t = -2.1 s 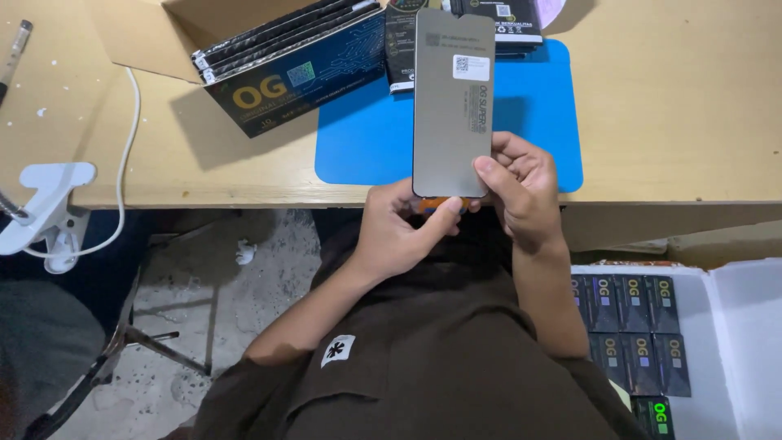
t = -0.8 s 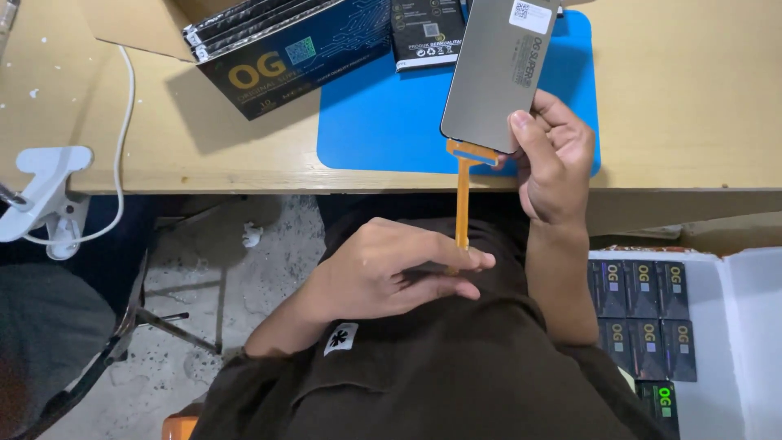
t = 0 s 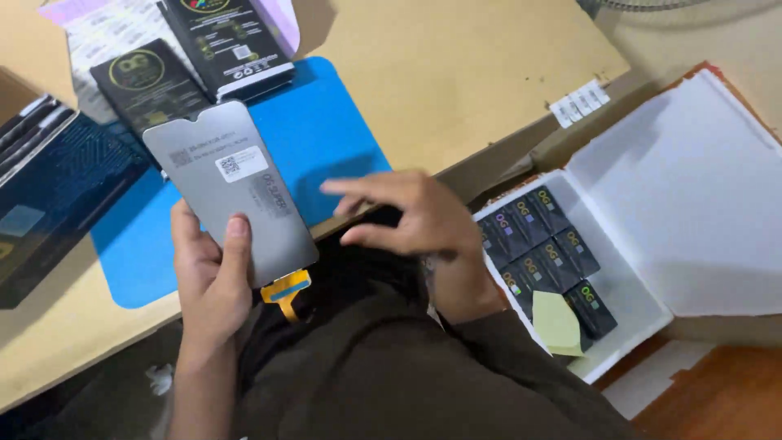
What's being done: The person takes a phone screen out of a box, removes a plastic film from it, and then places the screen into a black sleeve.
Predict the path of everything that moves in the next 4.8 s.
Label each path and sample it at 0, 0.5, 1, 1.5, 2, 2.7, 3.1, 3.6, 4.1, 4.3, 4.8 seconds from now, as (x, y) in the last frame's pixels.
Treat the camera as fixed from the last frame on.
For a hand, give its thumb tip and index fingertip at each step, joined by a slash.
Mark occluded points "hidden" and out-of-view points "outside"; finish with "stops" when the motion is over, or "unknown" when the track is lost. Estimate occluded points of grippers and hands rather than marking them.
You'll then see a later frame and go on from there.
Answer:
phone screen with orange flex cable: (232, 193) (209, 193) (237, 190) (262, 186) (268, 184) (286, 185) (304, 184) (340, 141) (342, 133) (344, 130) (398, 92)
black OG sleeve: (149, 93) (149, 93) (149, 93) (149, 93) (149, 93) (149, 93) (149, 93) (154, 99) (188, 163) (205, 152) (208, 195)
small white label sticker: (563, 112) (563, 112) (440, 148) (267, 198) (255, 200) (282, 192) (305, 195) (342, 146) (343, 139) (345, 135) (395, 102)
left hand: (223, 229)/(214, 197) (214, 221)/(195, 188) (236, 212)/(222, 181) (259, 209)/(248, 176) (265, 221)/(250, 180) (273, 219)/(262, 180) (286, 220)/(279, 179) (266, 151)/(214, 100) (262, 171)/(199, 156) (283, 162)/(185, 137) (253, 227)/(141, 161)
right hand: (342, 222)/(334, 188) (545, 132)/(561, 120) (574, 136)/(568, 112) (276, 196)/(282, 161) (268, 188)/(291, 115) (271, 183)/(293, 152) (327, 190)/(330, 148) (357, 141)/(374, 64) (357, 138)/(387, 54) (361, 134)/(384, 53) (403, 106)/(454, 55)

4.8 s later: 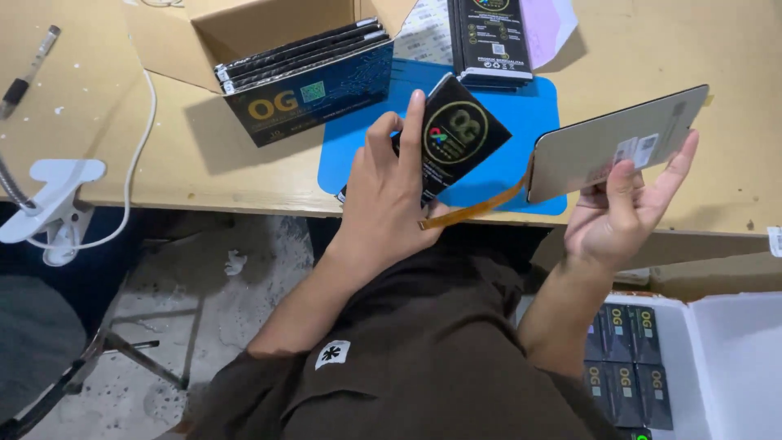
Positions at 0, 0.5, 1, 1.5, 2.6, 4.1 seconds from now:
phone screen with orange flex cable: (617, 144) (674, 162) (600, 171) hidden hidden hidden
black OG sleeve: (437, 147) (466, 200) (468, 189) (478, 180) (314, 35) hidden
black OG sleeve: (492, 31) (492, 31) (492, 31) (492, 31) (492, 31) (499, 11)
small white label sticker: (626, 152) (678, 175) (585, 195) hidden hidden hidden
left hand: (435, 190)/(418, 97) (493, 226)/(492, 151) (499, 212)/(492, 154) (468, 186)/(474, 139) (320, 24)/(311, 24) (507, 66)/(530, 16)
right hand: (623, 159)/(695, 138) (673, 179)/(770, 186) (597, 193)/(700, 174) (531, 203)/(557, 185) (526, 170)/(535, 150) (518, 176)/(519, 167)

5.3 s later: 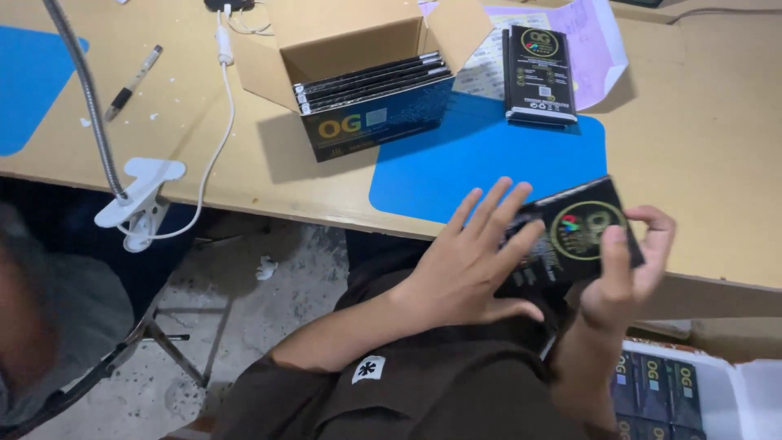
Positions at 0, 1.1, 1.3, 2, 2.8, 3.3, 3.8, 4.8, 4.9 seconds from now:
phone screen with orange flex cable: hidden (630, 205) (733, 186) (625, 215) (538, 161) (528, 169) (533, 165) (551, 154) (549, 154)
black OG sleeve: (552, 240) (488, 201) (534, 99) (487, 89) stops
left hand: (543, 320)/(542, 223) (486, 228)/(515, 200) (540, 136)/(525, 85) (583, 105)/(529, 136) (507, 253)/(511, 236) (492, 246)/(522, 241) (530, 247)/(521, 244) (518, 312)/(541, 289) (514, 307)/(538, 286)
right hand: (610, 230)/(630, 218) (698, 221)/(678, 237) (772, 244)/(740, 241) (701, 226)/(676, 250) (531, 222)/(530, 205) (537, 220)/(529, 201) (539, 218)/(535, 202) (548, 204)/(542, 188) (544, 207)/(540, 190)

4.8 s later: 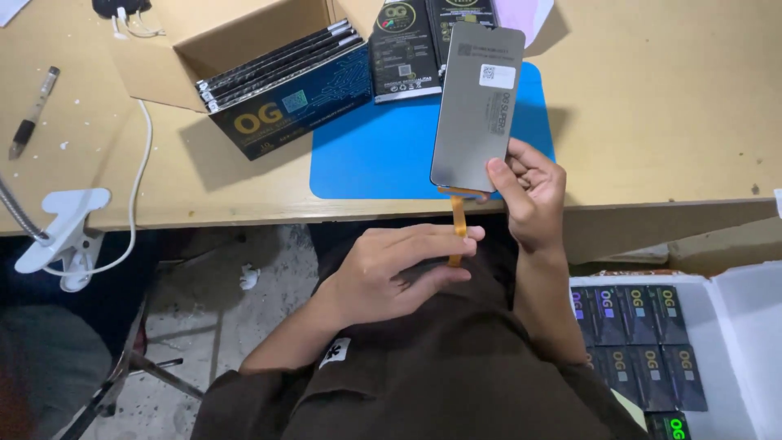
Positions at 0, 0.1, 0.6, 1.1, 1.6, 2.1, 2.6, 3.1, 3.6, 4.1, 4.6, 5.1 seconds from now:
phone screen with orange flex cable: (478, 108) (476, 108) (472, 113) (454, 147) (457, 156) (423, 145) (454, 145) (447, 133) (455, 143) (453, 147) (452, 136) (462, 182)
clear printed plastic film: hidden hidden hidden hidden hidden (423, 145) (454, 145) (408, 235) (466, 209) (454, 217) (462, 191) (472, 179)
left hand: (467, 277)/(482, 249) (463, 272)/(479, 247) (464, 226)/(475, 205) (482, 194)/(493, 210) (447, 194)/(445, 193) (343, 150)/(344, 148) (398, 173)/(393, 132) (411, 186)/(404, 178) (410, 197)/(413, 176) (408, 206)/(406, 176) (413, 203)/(417, 161) (418, 193)/(426, 188)
right hand: (492, 160)/(485, 145) (489, 164)/(483, 148) (489, 167)/(482, 150) (498, 163)/(468, 156) (518, 178)/(491, 146) (501, 177)/(511, 158) (530, 162)/(541, 157) (435, 291)/(433, 295) (554, 197)/(554, 192) (540, 216)/(547, 211) (542, 184)/(548, 185) (557, 152)/(553, 155)

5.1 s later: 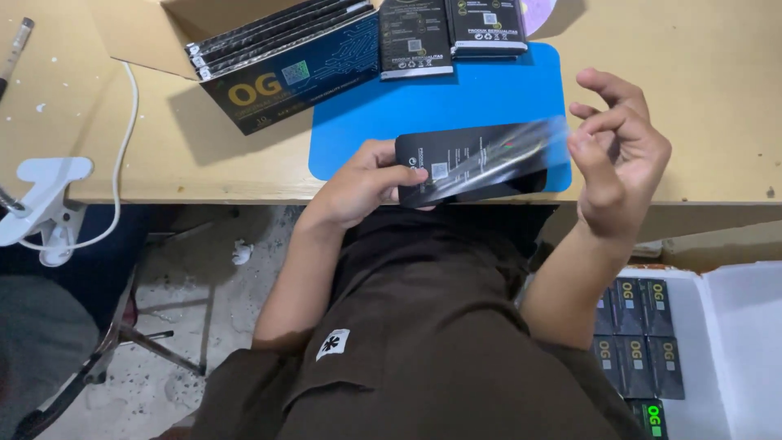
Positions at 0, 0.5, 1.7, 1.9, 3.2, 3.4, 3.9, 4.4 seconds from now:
phone screen with orange flex cable: (472, 164) (473, 173) (471, 144) (481, 138) (478, 142) (476, 143) (477, 142) (465, 123)
clear printed plastic film: (483, 161) (482, 163) (478, 149) (485, 141) (483, 146) (483, 146) (484, 146) (468, 125)
left hand: (425, 174)/(432, 169) (415, 143)/(385, 178) (411, 134)/(437, 149) (418, 130)/(438, 154) (419, 131)/(434, 156) (418, 133)/(442, 148) (418, 132)/(444, 148) (402, 127)/(433, 135)
right hand: (576, 136)/(571, 139) (579, 141)/(574, 149) (583, 145)/(576, 148) (585, 135)/(580, 138) (579, 136)/(576, 145) (582, 142)/(576, 150) (588, 147)/(579, 152) (617, 136)/(607, 141)

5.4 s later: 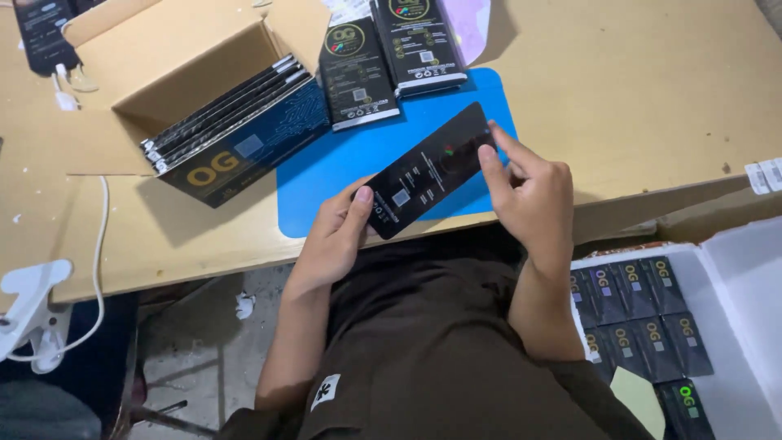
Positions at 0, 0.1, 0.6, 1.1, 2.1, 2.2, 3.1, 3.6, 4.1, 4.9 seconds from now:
phone screen with orange flex cable: (429, 170) (428, 178) (434, 201) (455, 204) (407, 163) (405, 163) (397, 163) (419, 168) (429, 179) (502, 132)
clear printed plastic film: (429, 170) (428, 178) (434, 201) hidden hidden hidden hidden hidden hidden hidden
small white label sticker: (756, 178) (756, 178) (756, 178) (756, 178) (680, 193) (594, 200) (397, 166) (417, 173) (430, 187) (512, 135)
left hand: (365, 194)/(395, 175) (358, 190)/(392, 173) (364, 184)/(391, 197) (439, 217)/(466, 218) (388, 191)/(412, 165) (386, 194)/(411, 171) (393, 190)/(410, 164) (401, 201)/(419, 199) (407, 206)/(429, 211) (403, 132)/(380, 87)
right hand: (490, 151)/(486, 126) (529, 149)/(504, 119) (492, 226)/(503, 196) (622, 156)/(595, 136) (655, 176)/(673, 190) (576, 187)/(589, 201) (403, 160)/(438, 119) (425, 162)/(441, 141) (443, 185)/(455, 173) (524, 143)/(529, 103)

